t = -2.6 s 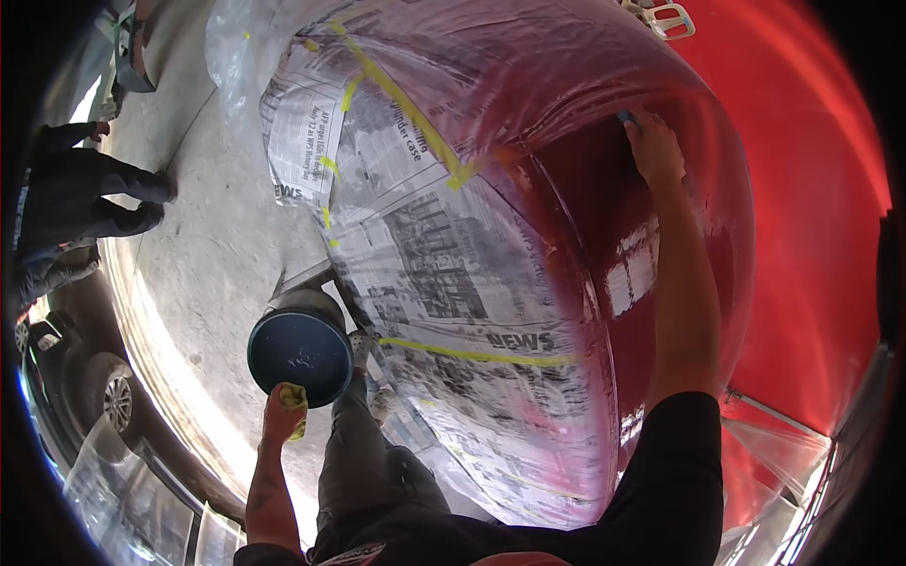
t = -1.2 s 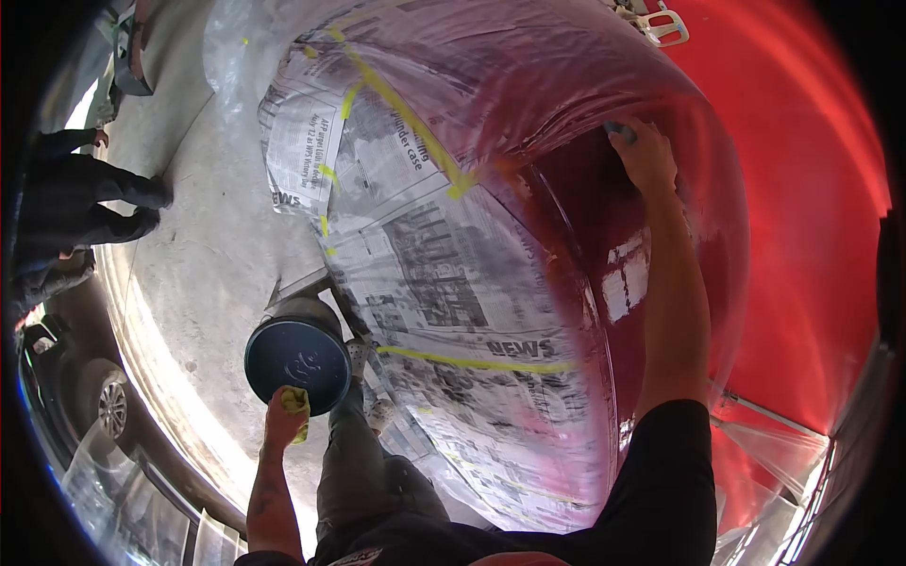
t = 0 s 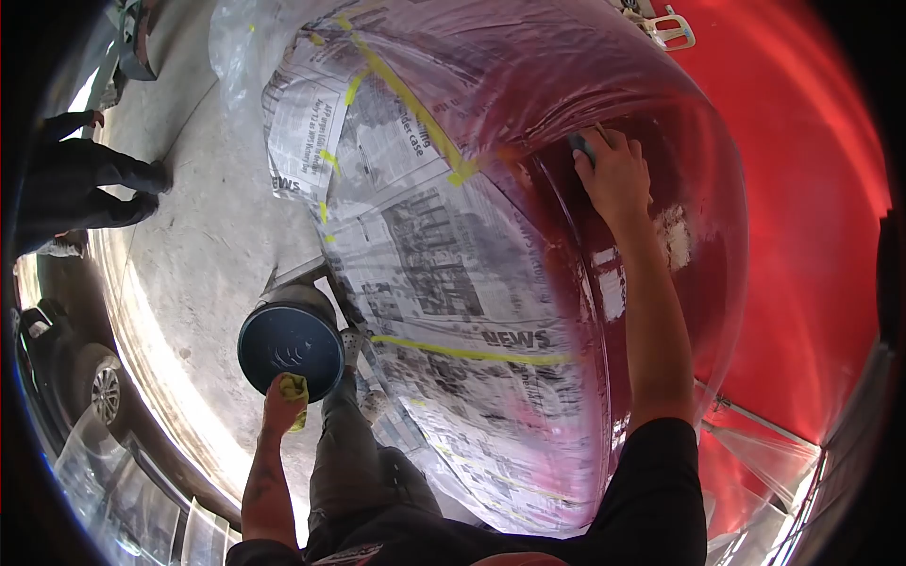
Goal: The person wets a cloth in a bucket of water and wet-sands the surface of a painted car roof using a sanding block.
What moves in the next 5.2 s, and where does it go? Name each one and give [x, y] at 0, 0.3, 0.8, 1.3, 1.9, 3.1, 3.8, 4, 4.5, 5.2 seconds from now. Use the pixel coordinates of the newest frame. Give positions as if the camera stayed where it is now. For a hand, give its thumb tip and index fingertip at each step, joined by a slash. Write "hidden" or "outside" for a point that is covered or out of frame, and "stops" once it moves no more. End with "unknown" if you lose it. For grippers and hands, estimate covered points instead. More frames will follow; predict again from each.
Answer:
green sanding block with sandpaper: [586, 143] [579, 153] [572, 178] [597, 196] [629, 384] [638, 465] [646, 448] [653, 432] [677, 305] [680, 279]
yellow cloth: [294, 395] [297, 399] [302, 398] [279, 391] [264, 427] [504, 373] [595, 373] [349, 352] [306, 359] [306, 359]
left hand: [304, 402]/[285, 374] [306, 406]/[287, 379] [311, 408]/[293, 380] [302, 402]/[288, 372] [289, 444]/[275, 417] [584, 444]/[581, 409] [650, 443]/[666, 415] [419, 400]/[407, 369] [612, 367]/[620, 328] [675, 301]/[677, 267]
right hand: [585, 151]/[590, 127] [576, 165]/[582, 143] [564, 197]/[568, 170] [581, 213]/[596, 194] [615, 389]/[636, 378] [631, 464]/[642, 463] [639, 448]/[650, 446] [645, 432]/[657, 429] [665, 312]/[677, 306] [633, 330]/[650, 323]

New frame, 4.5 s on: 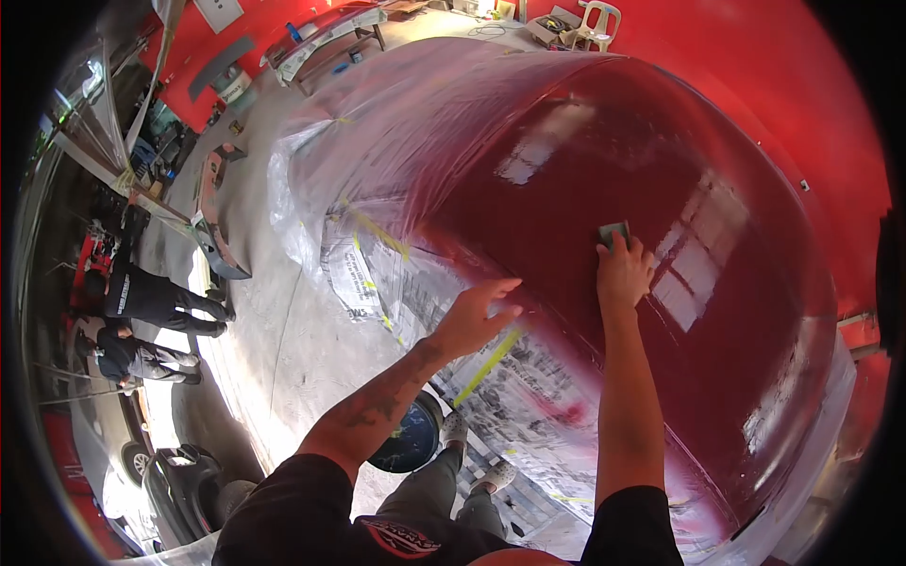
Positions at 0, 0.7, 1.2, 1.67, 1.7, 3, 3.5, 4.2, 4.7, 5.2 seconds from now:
green sanding block with sandpaper: [613, 236] [591, 214] [562, 187] [568, 105] [569, 103] [566, 156] [541, 153] [616, 115] [640, 137] [657, 160]
left hand: [515, 310]/[511, 281] [598, 234]/[584, 208] [553, 202]/[560, 182] [566, 114]/[562, 102] [565, 115]/[562, 103] [560, 160]/[565, 144] [540, 161]/[544, 144] [613, 131]/[614, 117] [629, 148]/[636, 133] [640, 164]/[651, 152]
right hand: [604, 250]/[617, 236] [560, 280]/[571, 265] [574, 243]/[576, 240] [534, 266]/[535, 257] [533, 267]/[535, 257] [529, 277]/[515, 259] [523, 282]/[510, 260] [521, 290]/[508, 271] stops

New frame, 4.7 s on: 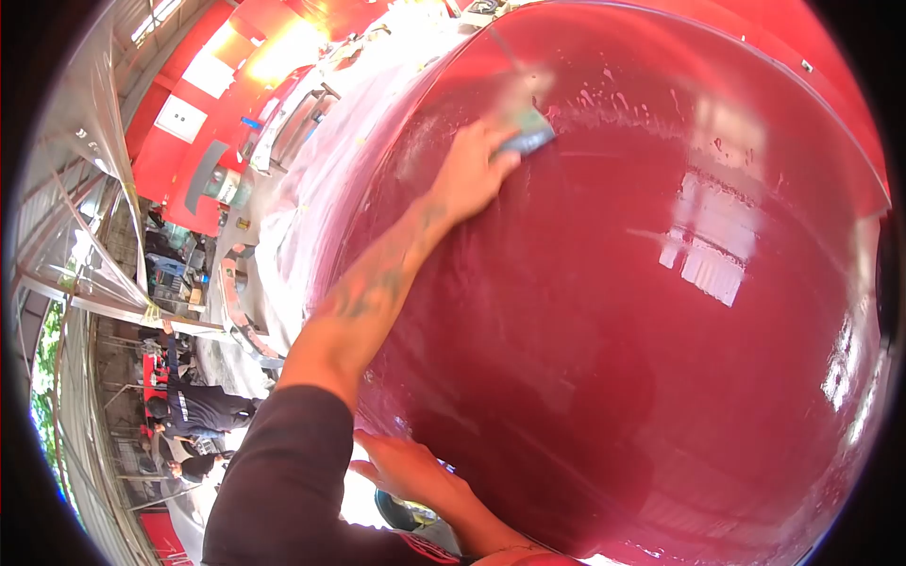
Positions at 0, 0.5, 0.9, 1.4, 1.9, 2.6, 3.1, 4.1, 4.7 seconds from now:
green sanding block with sandpaper: [524, 133] [563, 161] [538, 163] [539, 169] [535, 165] [532, 108] [529, 92] [479, 102] [456, 120]
left hand: [511, 162]/[515, 129] [533, 186]/[548, 152] [518, 171]/[534, 148] [526, 187]/[535, 151] [516, 199]/[529, 156] [526, 141]/[524, 118] [525, 117]/[522, 101] [482, 130]/[476, 110] [451, 145]/[450, 121]

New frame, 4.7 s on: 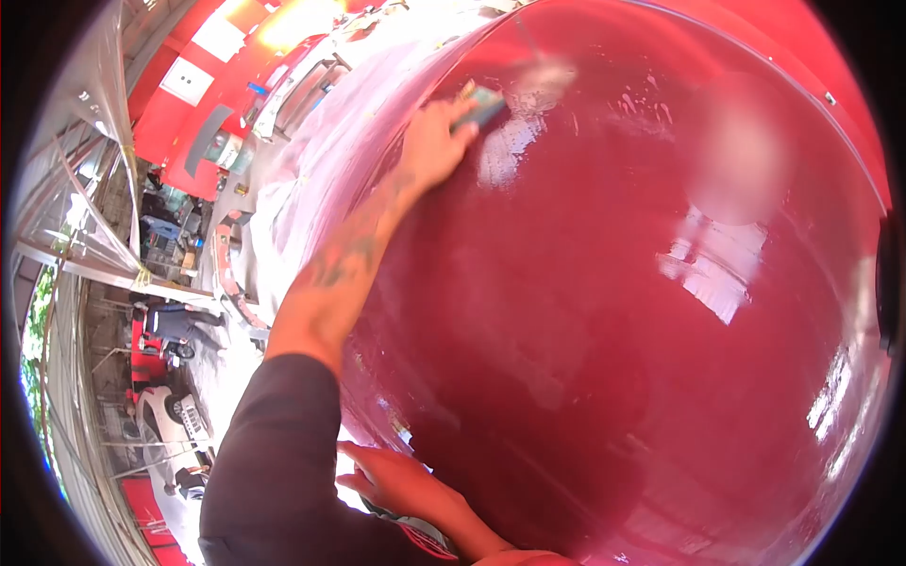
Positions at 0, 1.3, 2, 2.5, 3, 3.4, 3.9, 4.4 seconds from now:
green sanding block with sandpaper: [478, 108] [453, 143] [474, 93] [539, 126] [574, 143] [500, 86] [378, 292] [283, 457]
left hand: [470, 134]/[472, 107] [443, 174]/[445, 140] [476, 116]/[468, 93] [522, 151]/[518, 120] [547, 157]/[550, 121] [492, 106]/[486, 84] [379, 318]/[372, 285] [295, 476]/[279, 459]
right hand: [346, 480]/[337, 448] [340, 483]/[332, 450] [342, 482]/[336, 450] [340, 481]/[334, 449] [344, 484]/[332, 449] [350, 481]/[342, 452] [358, 465]/[362, 457] [350, 468]/[352, 465]

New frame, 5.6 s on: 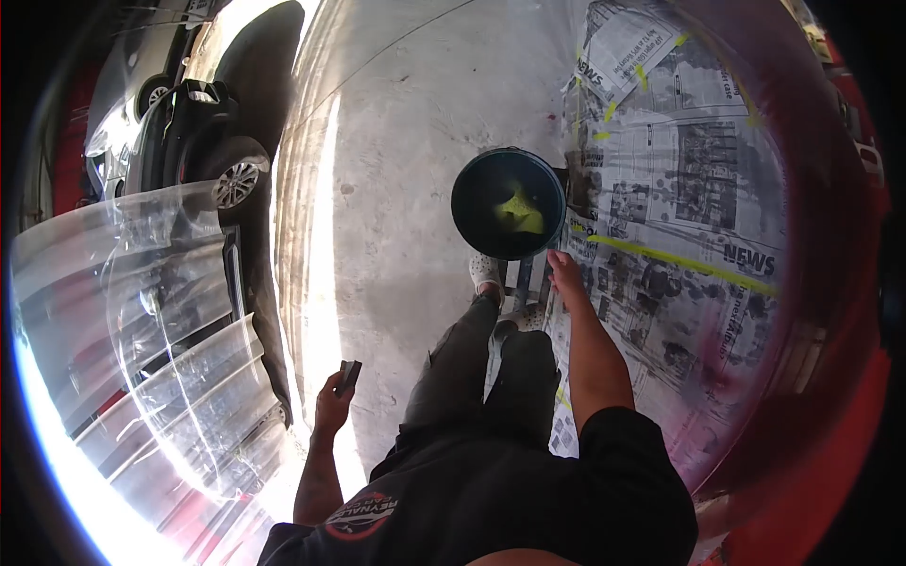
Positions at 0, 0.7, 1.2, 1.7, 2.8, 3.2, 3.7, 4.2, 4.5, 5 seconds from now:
green sanding block with sandpaper: [347, 376] [365, 419] [367, 415] [356, 385] [361, 385] [366, 387] [343, 354] [334, 319] [332, 302] [367, 246]
dark blue bucket: [508, 204] [508, 204] [508, 204] [508, 204] [508, 206] [498, 188] [510, 190] [529, 233] [534, 289] [529, 380]
left hand: [351, 388]/[341, 372] [369, 425]/[361, 418] [372, 421]/[364, 416] [363, 392]/[354, 386] [366, 394]/[355, 384] [369, 397]/[362, 386] [346, 358]/[343, 345] [335, 326]/[334, 310] [334, 308]/[335, 289] [361, 259]/[370, 236]
right hand: [547, 249]/[549, 252] [542, 146]/[555, 156] [571, 173]/[571, 177] [557, 230]/[536, 227] [521, 257]/[499, 256] [513, 218]/[499, 247] [486, 195]/[494, 202] [484, 239]/[500, 245] [488, 286]/[503, 292] [496, 376]/[503, 385]

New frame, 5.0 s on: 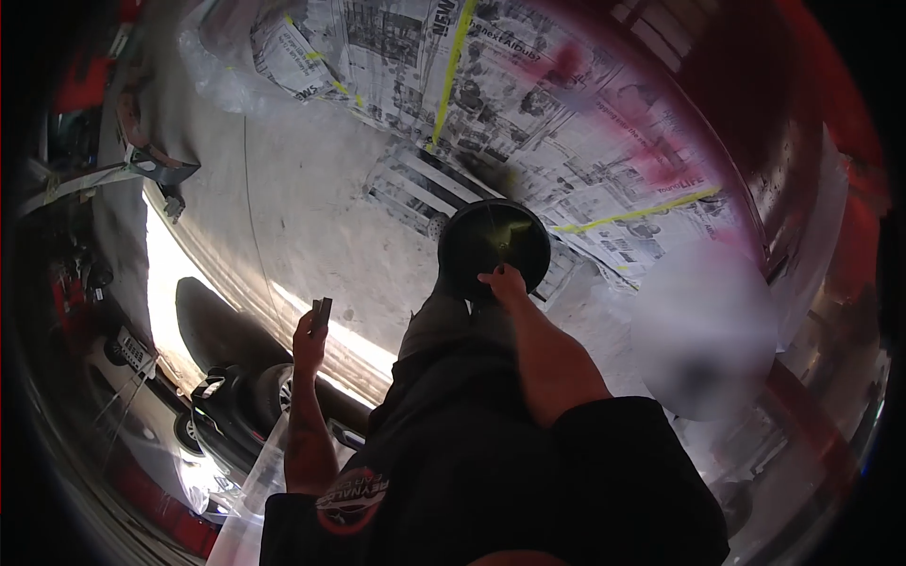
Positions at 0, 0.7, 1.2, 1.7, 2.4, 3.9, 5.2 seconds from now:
green sanding block with sandpaper: [320, 316] [273, 263] [264, 253] [301, 224] [306, 244] outside outside
dark blue bucket: [493, 252] [558, 294] [562, 304] [569, 307] [579, 306] outside outside
left hand: [324, 325]/[316, 310] [274, 281]/[268, 250] [269, 268]/[262, 237] [303, 236]/[300, 199] [313, 262]/[293, 232] outside outside
right hand: [478, 278]/[494, 276] [552, 320]/[560, 320] [555, 332]/[560, 329] [560, 331]/[566, 331] [568, 278]/[577, 267] outside outside

